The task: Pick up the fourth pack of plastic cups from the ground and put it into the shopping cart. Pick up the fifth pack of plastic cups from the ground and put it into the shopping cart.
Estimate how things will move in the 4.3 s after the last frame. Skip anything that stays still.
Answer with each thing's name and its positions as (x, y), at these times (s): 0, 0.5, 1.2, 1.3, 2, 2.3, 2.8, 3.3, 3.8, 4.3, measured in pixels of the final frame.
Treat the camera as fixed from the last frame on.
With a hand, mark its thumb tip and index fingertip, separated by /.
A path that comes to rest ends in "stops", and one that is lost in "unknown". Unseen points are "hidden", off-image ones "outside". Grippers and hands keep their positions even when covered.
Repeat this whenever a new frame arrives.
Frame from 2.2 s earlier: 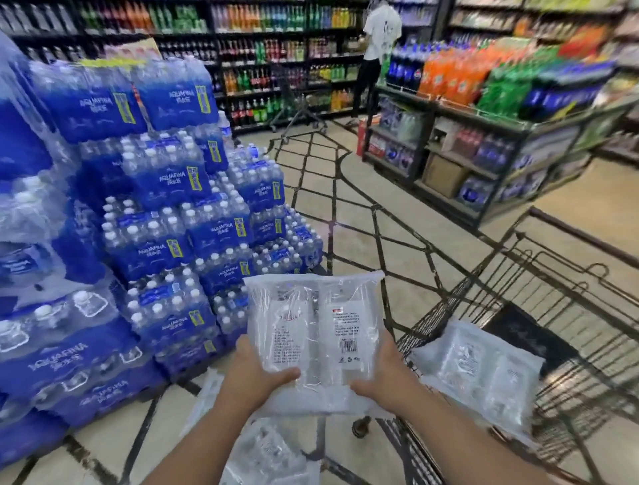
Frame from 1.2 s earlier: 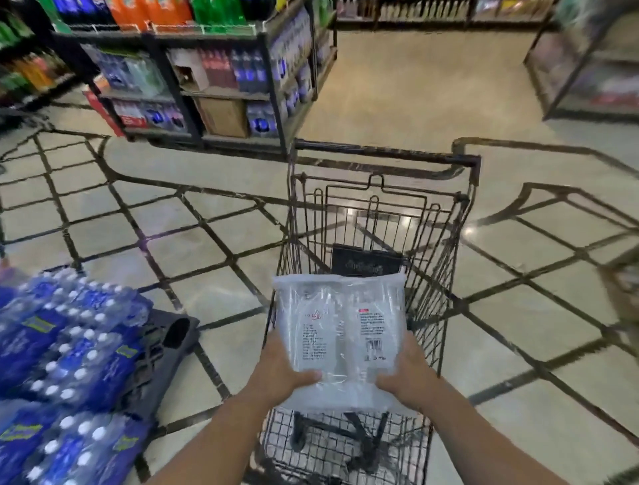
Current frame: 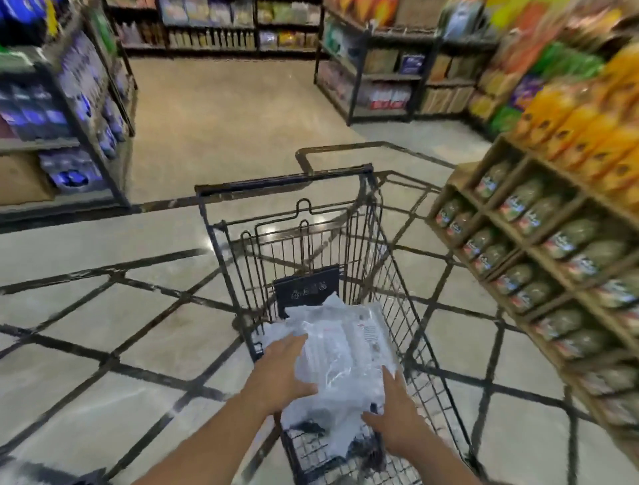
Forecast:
black wire shopping cart: (334, 330) (334, 330) (334, 330) (334, 330) (334, 330) (328, 319) (334, 324) (354, 368) (384, 411) (429, 449)
left hand: (319, 389)/(302, 332) (254, 418)/(253, 352) (274, 381)/(283, 335) (266, 348)/(274, 308) (251, 333)/(269, 311) (248, 326)/(262, 305) (251, 333)/(256, 316) (272, 392)/(269, 365) (295, 425)/(289, 399) outside
right hand: (358, 419)/(382, 368) (291, 479)/(344, 435) outside/(357, 467) (308, 470)/(355, 447) (272, 408)/(302, 428) (273, 394)/(297, 431) (277, 409)/(293, 448) outside outside outside

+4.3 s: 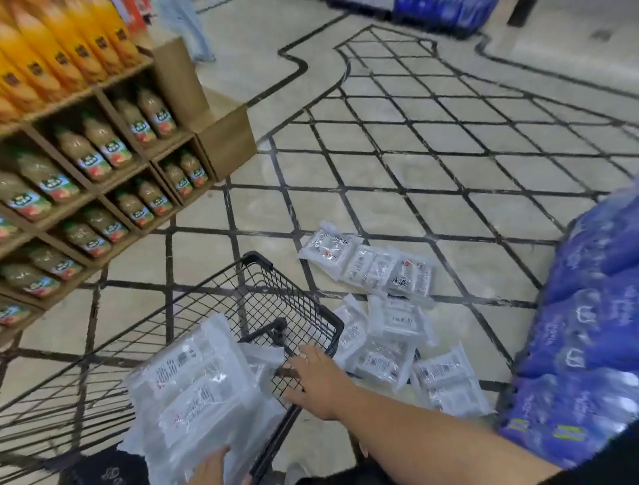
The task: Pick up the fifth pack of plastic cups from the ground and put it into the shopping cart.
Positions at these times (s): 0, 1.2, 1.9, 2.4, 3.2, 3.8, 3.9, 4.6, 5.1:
black wire shopping cart: (180, 380) hidden hidden hidden hidden (139, 446) stops
clear pack of plastic cups: (449, 385) (449, 385) (449, 385) (451, 385) (466, 379) (493, 279) (493, 255) (465, 193) (404, 239)
left hand: (263, 415)/(254, 403) (568, 388)/(518, 342) (454, 385)/(452, 360) (439, 375)/(437, 350) (452, 375)/(443, 341) (473, 282)/(444, 233) (473, 260)/(446, 212) (452, 212)/(399, 160) (397, 269)/(327, 237)
right hand: (285, 391)/(292, 353) (569, 434)/(602, 427) (467, 423)/(484, 427) (449, 404)/(471, 424) (470, 403)/(498, 412) (508, 311)/(543, 296) (505, 288)/(540, 267) (486, 214)/(502, 179) (418, 246)/(414, 198)

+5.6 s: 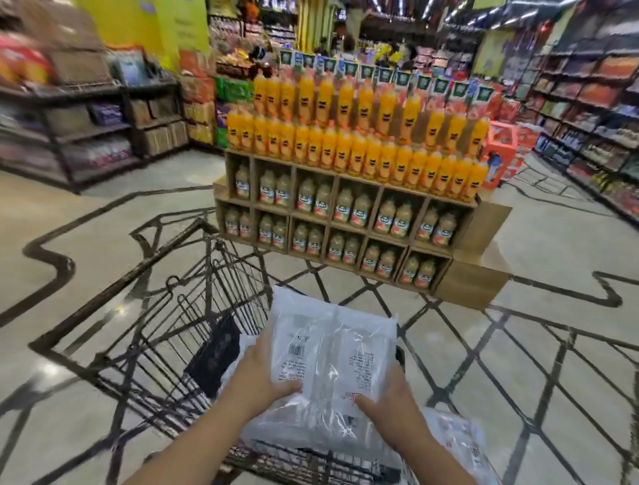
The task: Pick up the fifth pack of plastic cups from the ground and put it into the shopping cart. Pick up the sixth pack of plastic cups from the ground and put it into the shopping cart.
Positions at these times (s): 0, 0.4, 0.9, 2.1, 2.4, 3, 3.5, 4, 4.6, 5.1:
clear pack of plastic cups: (324, 372) (260, 352) (246, 341) (253, 356) (256, 356) (250, 337) stops
left hand: (306, 385)/(272, 313) (232, 359)/(211, 304) (226, 345)/(198, 305) (224, 334)/(216, 303) (240, 324)/(240, 287) (294, 371)/(314, 321) outside/(436, 435) outside outside outside
right hand: (351, 391)/(389, 353) (279, 362)/(309, 328) (271, 347)/(288, 320) (263, 350)/(292, 331) (267, 344)/(303, 313) (317, 426)/(379, 406) outside outside outside outside

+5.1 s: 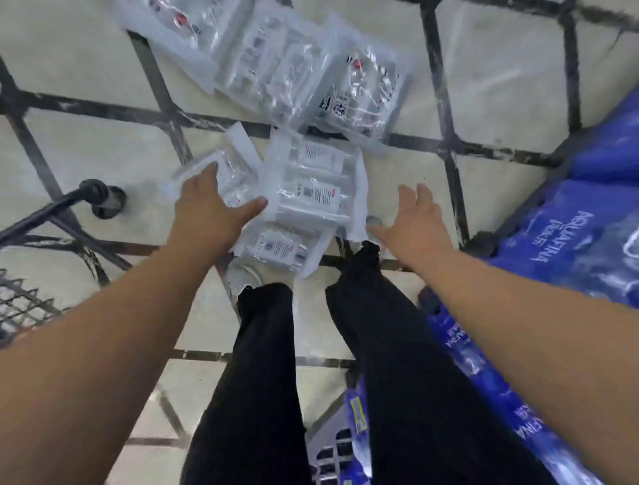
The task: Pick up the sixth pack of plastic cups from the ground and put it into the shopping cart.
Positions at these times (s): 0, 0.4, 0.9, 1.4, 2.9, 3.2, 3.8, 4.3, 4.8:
clear pack of plastic cups: (315, 185) (311, 182) (314, 187) (339, 171) hidden hidden outside outside outside
left hand: (263, 199)/(214, 163) (290, 182)/(259, 168) (302, 190)/(266, 167) (327, 170)/(253, 109) unknown
right hand: (369, 223)/(401, 185) (344, 205)/(358, 204) (330, 201)/(339, 193) (380, 187)/(391, 162) unknown

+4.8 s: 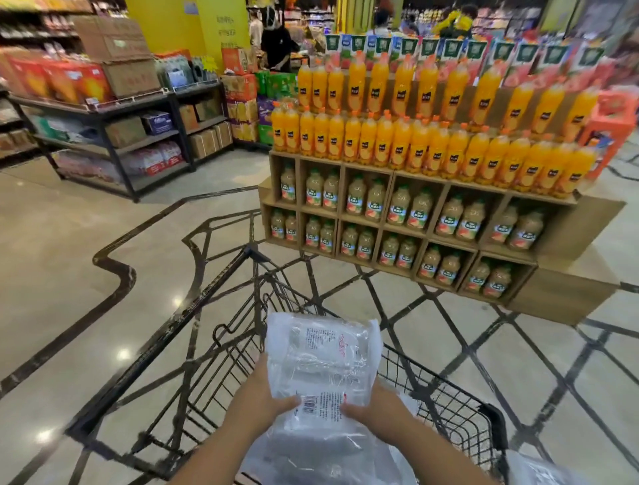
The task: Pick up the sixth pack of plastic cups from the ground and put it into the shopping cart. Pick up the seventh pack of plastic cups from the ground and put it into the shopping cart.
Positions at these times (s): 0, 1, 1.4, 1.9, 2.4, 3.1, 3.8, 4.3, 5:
clear pack of plastic cups: (321, 380) (320, 378) (338, 385) stops
left hand: (306, 401)/(278, 351) (331, 404)/(331, 334) outside/(446, 407) outside outside outside outside outside outside
right hand: (337, 404)/(363, 378) (363, 432)/(420, 409) outside outside outside outside outside outside outside

